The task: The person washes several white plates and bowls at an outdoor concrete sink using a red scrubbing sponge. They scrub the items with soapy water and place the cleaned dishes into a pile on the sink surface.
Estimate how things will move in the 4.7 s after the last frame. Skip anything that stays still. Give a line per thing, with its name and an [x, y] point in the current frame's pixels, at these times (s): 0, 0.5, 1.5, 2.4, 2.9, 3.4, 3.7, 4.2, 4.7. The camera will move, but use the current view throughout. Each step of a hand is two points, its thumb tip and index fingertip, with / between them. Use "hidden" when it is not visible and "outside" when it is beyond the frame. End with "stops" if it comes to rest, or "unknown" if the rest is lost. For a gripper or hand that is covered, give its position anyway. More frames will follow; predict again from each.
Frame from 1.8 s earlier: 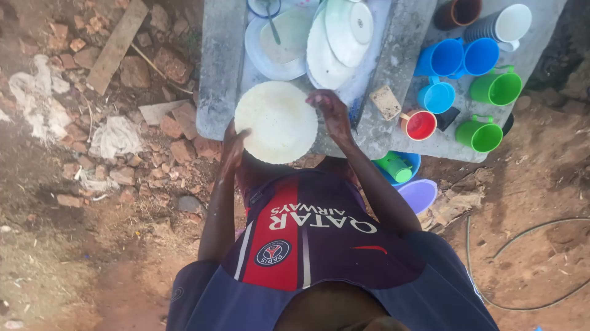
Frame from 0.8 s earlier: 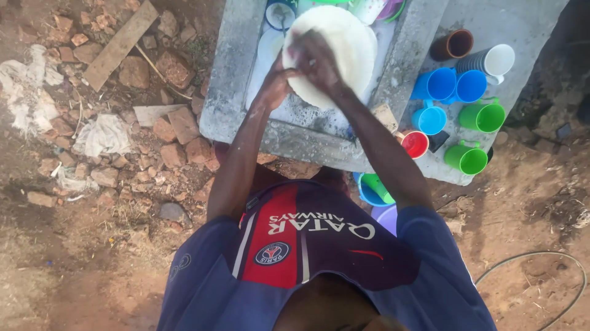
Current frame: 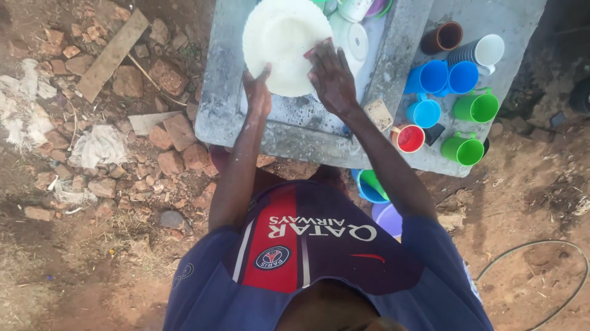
white scalloped bowl: [288, 46] [309, 70] [305, 65] [284, 59] [309, 67] [319, 87] [294, 71] [306, 61] [316, 82]
red scrubbing sponge: [318, 52] [277, 59] [316, 30] [305, 75] [280, 87] [276, 63] [305, 79] [290, 76] [296, 89]
left hand: [272, 61]/[260, 50] [275, 73]/[266, 71] [281, 72]/[270, 64] [252, 61]/[240, 66] [274, 73]/[264, 73] [289, 83]/[284, 66] [264, 78]/[252, 63] [282, 65]/[269, 60] [281, 71]/[270, 68]
right hand: [307, 72]/[302, 57] [285, 71]/[274, 49] [315, 49]/[304, 20] [300, 91]/[300, 72] [281, 103]/[278, 89] [292, 69]/[283, 42] [298, 84]/[301, 58] [288, 96]/[283, 74] [305, 91]/[305, 71]

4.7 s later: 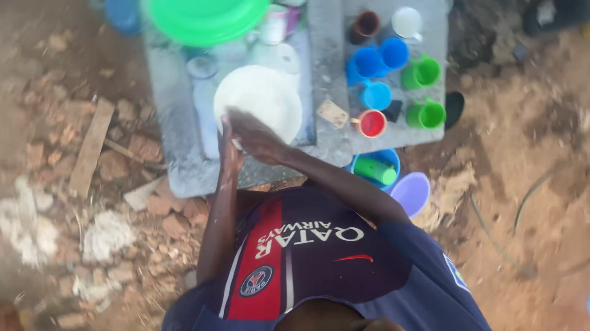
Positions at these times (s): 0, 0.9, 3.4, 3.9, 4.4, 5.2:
white scalloped bowl: [258, 108] [272, 95] [263, 98] [269, 107] [266, 111] [253, 93]
red scrubbing sponge: [237, 122] [240, 93] [255, 76] [277, 57] [269, 63] [271, 74]
left hand: [220, 111]/[214, 112] [217, 106]/[251, 99] [272, 131]/[254, 110] [275, 135]/[259, 112] [262, 140]/[272, 137] [238, 122]/[232, 109]
right hand: [244, 122]/[240, 104] [240, 106]/[237, 89] [253, 67]/[252, 60] [295, 53]/[286, 53] [264, 71]/[258, 74] [254, 103]/[257, 79]

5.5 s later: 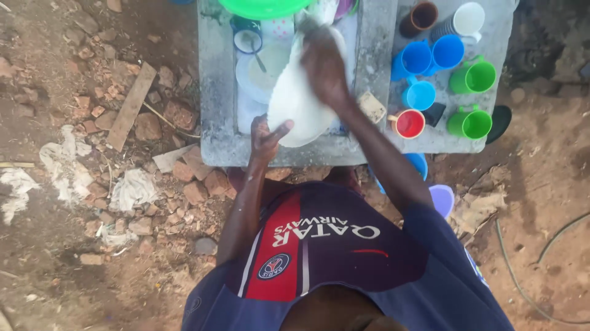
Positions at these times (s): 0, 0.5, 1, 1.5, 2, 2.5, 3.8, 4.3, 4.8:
white scalloped bowl: [300, 97] [268, 69] [278, 82] [288, 83] [280, 99] [268, 87] [279, 83] [292, 92] [283, 100]
red scrubbing sponge: [312, 37] [314, 106] [270, 117] [271, 117] [273, 57] [269, 108] [253, 113] [266, 80] [293, 59]
left hand: [291, 121]/[288, 115] [238, 103]/[232, 85] [260, 114]/[265, 110] [253, 99]/[254, 98] [261, 112]/[247, 101] [250, 107]/[247, 107] [240, 86]/[230, 89] [251, 97]/[240, 99] [258, 103]/[246, 94]
right hand: [312, 61]/[298, 57] [314, 75]/[305, 74] [263, 133]/[260, 121] [273, 119]/[275, 103] [270, 84]/[265, 65] [279, 118]/[273, 104] [271, 95]/[265, 83] [281, 93]/[273, 81] [288, 71]/[283, 56]

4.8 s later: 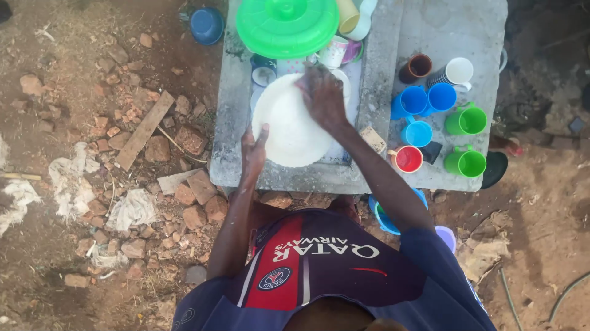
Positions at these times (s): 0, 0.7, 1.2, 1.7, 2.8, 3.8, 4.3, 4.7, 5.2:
white scalloped bowl: [295, 120] [263, 97] [251, 119] [242, 145] [312, 131] [297, 119] [277, 115] [289, 107] [311, 133]
red scrubbing sponge: [308, 83] [294, 125] [372, 107] [349, 120] stops
left hand: [273, 121]/[262, 113] [258, 125]/[251, 136] [243, 140]/[227, 140] [231, 161]/[219, 167] [274, 115]/[271, 113] [281, 127]/[267, 117] [256, 120]/[244, 119] [298, 124]/[292, 117] [279, 139]/[270, 135]
right hand: [301, 97]/[298, 83] [283, 125]/[284, 132] [365, 108]/[382, 91] [311, 134]/[305, 136] [330, 125]/[325, 119] [311, 118]/[319, 117] [312, 99]/[312, 100] [281, 148]/[296, 111] [326, 136]/[335, 128]

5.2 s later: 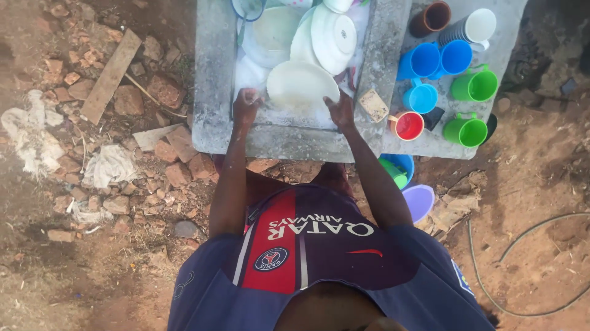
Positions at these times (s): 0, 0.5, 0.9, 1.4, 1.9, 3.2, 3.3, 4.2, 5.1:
white scalloped bowl: [302, 89] [282, 82] [261, 66] [285, 52] [483, 46] [506, 30] stops
red scrubbing sponge: [347, 78] [347, 78] [347, 78] [347, 78] [347, 78] [347, 78] [347, 78] [330, 95] [293, 89]
beige soap bar: [373, 105] [373, 105] [373, 105] [373, 105] [373, 105] [383, 90] [375, 91] [343, 97] [333, 99]
left hand: [266, 95]/[255, 89] [270, 106]/[260, 103] [242, 73]/[223, 76] [294, 64]/[293, 58] [328, 111]/[323, 117] [335, 107]/[330, 107] [333, 108]/[333, 97] [345, 102]/[337, 95] [283, 87]/[279, 79]
right hand: [319, 94]/[330, 84] [309, 87]/[312, 84] [303, 48]/[297, 52] [311, 72]/[328, 58] [501, 91]/[518, 86] [386, 104]/[390, 81] [376, 105]/[380, 80] [338, 98]/[346, 87] [336, 86]/[340, 81]

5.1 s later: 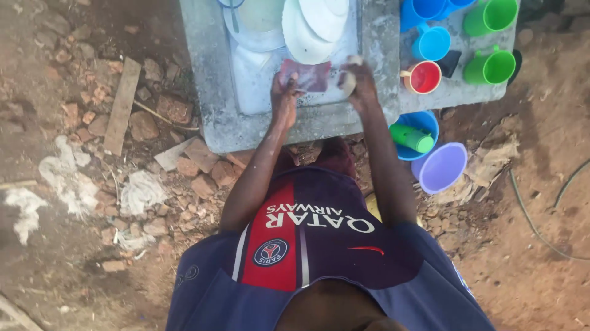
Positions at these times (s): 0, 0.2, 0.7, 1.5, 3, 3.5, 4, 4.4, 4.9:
red scrubbing sponge: [305, 75] [288, 77] [345, 70] [315, 46] outside [321, 39] [324, 20] [325, 19] [303, 41]
beige soap bar: [348, 76] [387, 50] [401, 60] stops
white plate with logo on its base: [324, 11] [324, 11] [324, 11] [312, 42] [316, 40] [313, 20] [313, 21] [302, 41] [319, 38]
left hand: [295, 75]/[290, 69] [286, 76]/[280, 68] [342, 66]/[333, 59] [309, 66]/[307, 62] [301, 36]/[299, 22] [289, 43]/[286, 42] [305, 55]/[293, 42] [301, 64]/[288, 47] [308, 71]/[298, 55]
right hand: [350, 62]/[352, 56] [376, 49]/[401, 30] [345, 81]/[352, 72] [309, 57]/[307, 42] outside [321, 72]/[316, 60] [312, 48]/[327, 43] outside/[334, 6] [303, 43]/[306, 44]

